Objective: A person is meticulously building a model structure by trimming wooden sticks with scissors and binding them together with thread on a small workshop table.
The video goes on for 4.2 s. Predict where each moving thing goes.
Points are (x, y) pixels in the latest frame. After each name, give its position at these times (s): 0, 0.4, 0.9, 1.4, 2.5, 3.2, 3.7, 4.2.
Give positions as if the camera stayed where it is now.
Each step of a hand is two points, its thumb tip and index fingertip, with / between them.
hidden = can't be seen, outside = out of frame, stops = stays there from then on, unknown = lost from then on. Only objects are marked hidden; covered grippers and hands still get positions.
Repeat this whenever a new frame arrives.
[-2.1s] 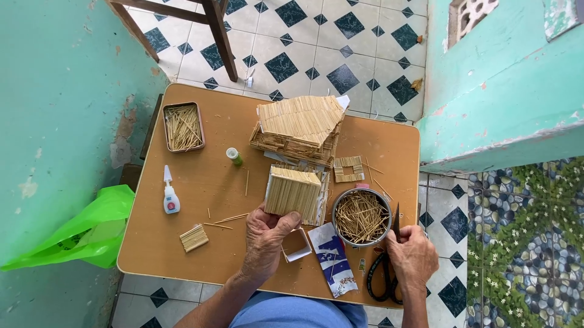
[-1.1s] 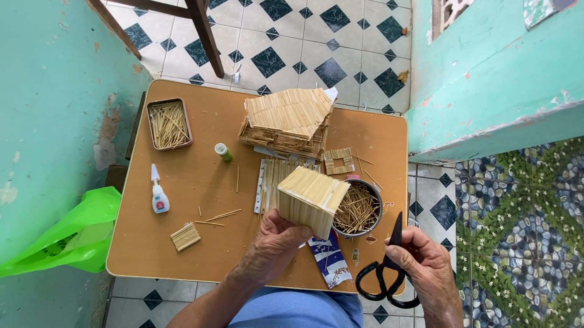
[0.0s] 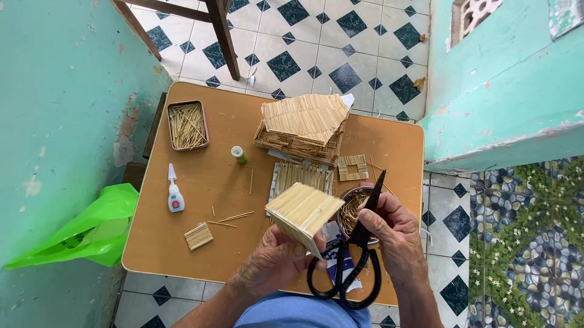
small box-shaped stick model: (303, 214) (292, 209) (290, 207) (314, 218) (306, 206) (311, 211) (307, 219) (302, 213)
black scissors: (358, 239) (344, 237) (352, 240) (377, 254) (348, 283) stops
left hand: (303, 246)/(320, 219) (293, 244)/(304, 236) (287, 243)/(299, 216) (312, 248)/(325, 223) (316, 235)/(316, 218) (319, 244)/(316, 225) (304, 241)/(308, 226) (305, 240)/(305, 224)
right hand: (362, 211)/(362, 210) (344, 249)/(353, 192) (376, 247)/(359, 202) (407, 217)/(383, 237) (342, 261)/(331, 216) (338, 246)/(322, 223) (331, 252)/(313, 236) (337, 254)/(323, 233)

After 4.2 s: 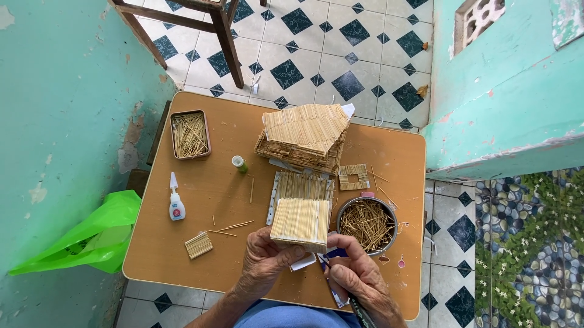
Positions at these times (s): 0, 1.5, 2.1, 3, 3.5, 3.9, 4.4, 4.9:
small box-shaped stick model: (300, 224) (304, 236) (303, 224) (299, 226) (297, 224) stops
black scissors: (349, 294) (369, 302) (345, 291) (348, 297) (335, 292) (333, 290) (329, 289) (328, 288)
right hand: (334, 266)/(321, 244) (361, 270)/(346, 239) (330, 264)/(317, 241) (332, 261)/(320, 239) (326, 256)/(317, 228) (325, 254)/(318, 228) stops

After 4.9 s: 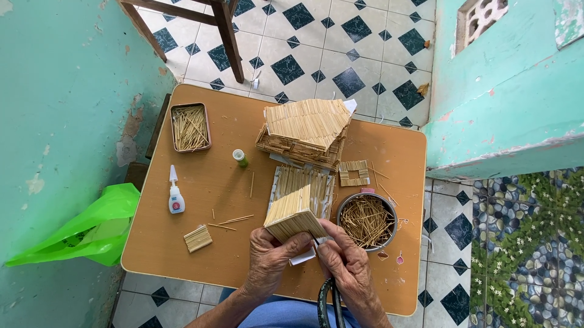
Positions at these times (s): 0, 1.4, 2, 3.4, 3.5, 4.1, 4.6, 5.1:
small box-shaped stick model: (295, 216) (296, 214) (297, 215) (301, 243) (301, 244) (301, 243) (301, 244) (299, 239)
black scissors: (328, 282) (331, 279) (332, 279) (343, 305) (343, 305) (342, 302) (340, 302) (338, 298)
left hand: (310, 237)/(309, 224) (309, 232)/(309, 223) (305, 230)/(310, 220) (308, 259)/(312, 242) (309, 259)/(312, 243) (308, 257)/(312, 246) (309, 258)/(312, 244) (307, 254)/(311, 239)
right hand: (322, 248)/(317, 220) (323, 242)/(317, 216) (324, 242)/(318, 216) (333, 269)/(323, 247) (333, 269)/(322, 247) (331, 268)/(321, 245) (330, 268)/(320, 245) (329, 262)/(318, 241)

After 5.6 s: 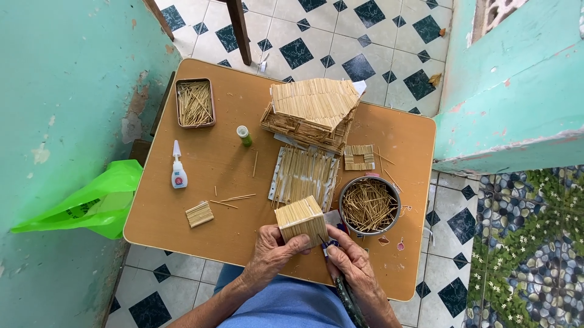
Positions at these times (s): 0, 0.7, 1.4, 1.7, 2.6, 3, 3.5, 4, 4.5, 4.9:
small box-shaped stick model: (301, 221) (297, 223) (292, 221) (291, 221) (285, 218) (286, 216) (284, 212) (288, 213) stops
black scissors: (339, 281) (332, 288) (326, 286) (329, 285) (320, 279) (316, 278) (321, 273) (325, 269) (332, 265) (333, 266)
left hand: (308, 239)/(312, 228) (314, 242)/(310, 228) (311, 239)/(306, 224) (309, 237)/(304, 222) (307, 234)/(298, 218) (306, 233)/(297, 219) (305, 229)/(297, 215) (307, 228)/(300, 215) stops
right hand: (330, 247)/(322, 225) (326, 253)/(319, 229) (322, 253)/(320, 227) (320, 249)/(314, 226) (316, 245)/(312, 220) (315, 246)/(312, 220) (315, 241)/(311, 219) (317, 239)/(313, 219) stops

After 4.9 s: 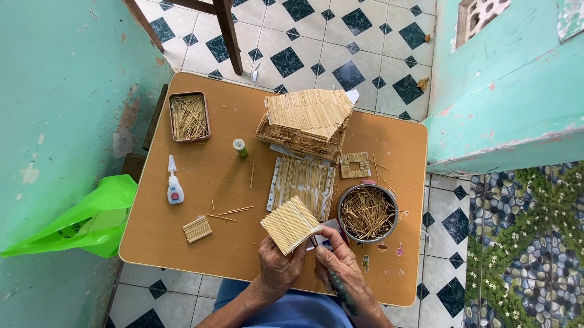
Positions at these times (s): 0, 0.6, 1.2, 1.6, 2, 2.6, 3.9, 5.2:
black scissors: (334, 276) (339, 271) (345, 272) (330, 286) (333, 283) (331, 280) (337, 274) (319, 278)
blue and white carton piece: (331, 234) (331, 234) (367, 251) stops

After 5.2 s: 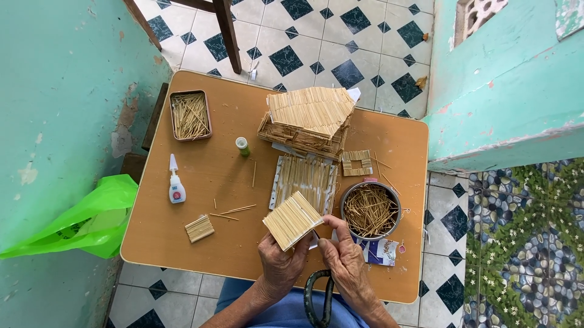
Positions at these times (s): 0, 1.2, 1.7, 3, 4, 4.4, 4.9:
small box-shaped stick model: (293, 220) (297, 221) (298, 221) (297, 221) (310, 229) (310, 227) (286, 211)
black scissors: (323, 276) (331, 275) (350, 267) (333, 274) (364, 278) (362, 283) (380, 302)
left hand: (311, 234)/(304, 220) (313, 231)/(310, 220) (311, 232)/(308, 224) (312, 231)/(310, 223) (325, 241)/(321, 233) (325, 238)/(323, 231) (310, 225)/(300, 214)
right hand: (322, 240)/(320, 220) (325, 241)/(322, 221) (328, 239)/(318, 217) (324, 239)/(321, 213) (338, 247)/(318, 235) (339, 248)/(326, 224) (359, 259)/(341, 247)

